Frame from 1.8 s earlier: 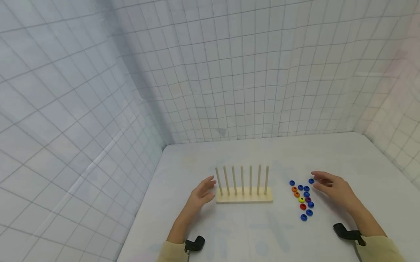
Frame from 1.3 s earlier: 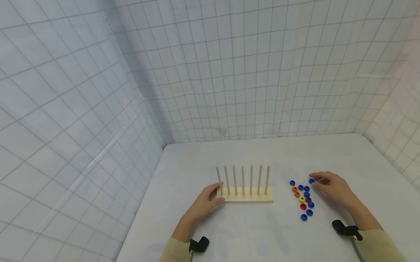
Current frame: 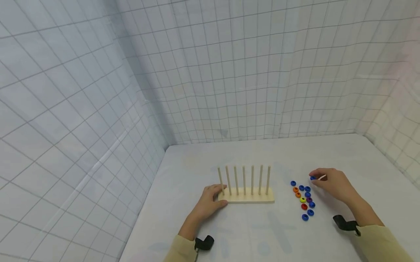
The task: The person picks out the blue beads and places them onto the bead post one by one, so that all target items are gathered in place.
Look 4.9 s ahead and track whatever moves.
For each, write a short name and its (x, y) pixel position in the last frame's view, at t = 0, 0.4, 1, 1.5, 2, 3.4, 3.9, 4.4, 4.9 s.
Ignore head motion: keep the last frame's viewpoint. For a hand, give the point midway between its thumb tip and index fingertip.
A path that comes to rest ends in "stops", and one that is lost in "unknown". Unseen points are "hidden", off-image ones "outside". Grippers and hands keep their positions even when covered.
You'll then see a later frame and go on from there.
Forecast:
blue bead: (312, 178) (312, 176) (306, 172) (300, 170) (295, 166) (278, 163) (271, 163) stops
right hand: (303, 179) (302, 176) (297, 172) (290, 170) (287, 167) (268, 164) (262, 165) stops

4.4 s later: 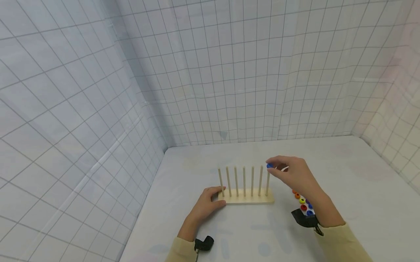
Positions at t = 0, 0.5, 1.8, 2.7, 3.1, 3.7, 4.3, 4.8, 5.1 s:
blue bead: (270, 166) (270, 167) (269, 172) (268, 175) (268, 178) (268, 181) (267, 185) (267, 188) (267, 189)
right hand: (260, 167) (261, 168) (260, 173) (259, 177) (259, 180) (259, 183) (259, 186) (259, 188) (258, 190)

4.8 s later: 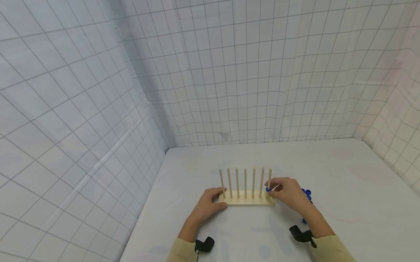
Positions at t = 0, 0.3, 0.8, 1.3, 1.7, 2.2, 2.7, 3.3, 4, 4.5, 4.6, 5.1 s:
blue bead: (304, 221) (304, 221) (304, 221) (304, 221) (304, 221) (304, 221) (304, 221) (304, 221) (304, 221) (304, 220) (303, 219) (300, 214)
right hand: (260, 190) (260, 191) (259, 193) (259, 195) (260, 195) (264, 190) (275, 196) (292, 210) (295, 220) (294, 220) (293, 220) (289, 215)

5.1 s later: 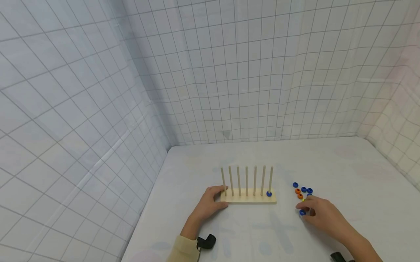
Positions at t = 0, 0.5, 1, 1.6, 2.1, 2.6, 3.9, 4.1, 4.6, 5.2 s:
blue bead: (303, 213) (298, 207) (295, 201) (291, 192) (287, 186) (286, 178) (278, 166) (277, 165) (274, 165) (272, 165)
right hand: (291, 214) (288, 210) (285, 203) (279, 194) (276, 188) (274, 180) (268, 167) (266, 166) (263, 167) (261, 168)

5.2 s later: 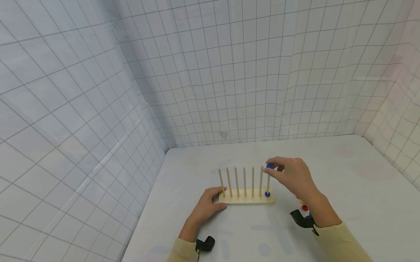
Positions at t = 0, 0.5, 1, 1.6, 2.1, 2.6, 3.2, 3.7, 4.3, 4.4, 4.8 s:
blue bead: (270, 166) (270, 166) (270, 168) (269, 169) (269, 171) (269, 173) (268, 176) (268, 178) (268, 180) stops
right hand: (259, 168) (258, 169) (258, 171) (257, 171) (258, 173) (257, 176) (257, 180) (258, 181) (258, 183) stops

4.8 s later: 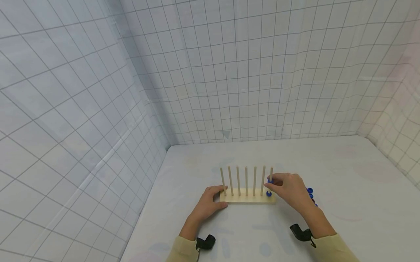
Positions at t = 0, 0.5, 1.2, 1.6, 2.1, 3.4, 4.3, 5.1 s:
blue bead: (270, 182) (270, 184) (270, 186) (270, 187) (270, 189) stops
right hand: (260, 184) (260, 186) (259, 187) (259, 188) (259, 190) (260, 192) (279, 193) (301, 207)

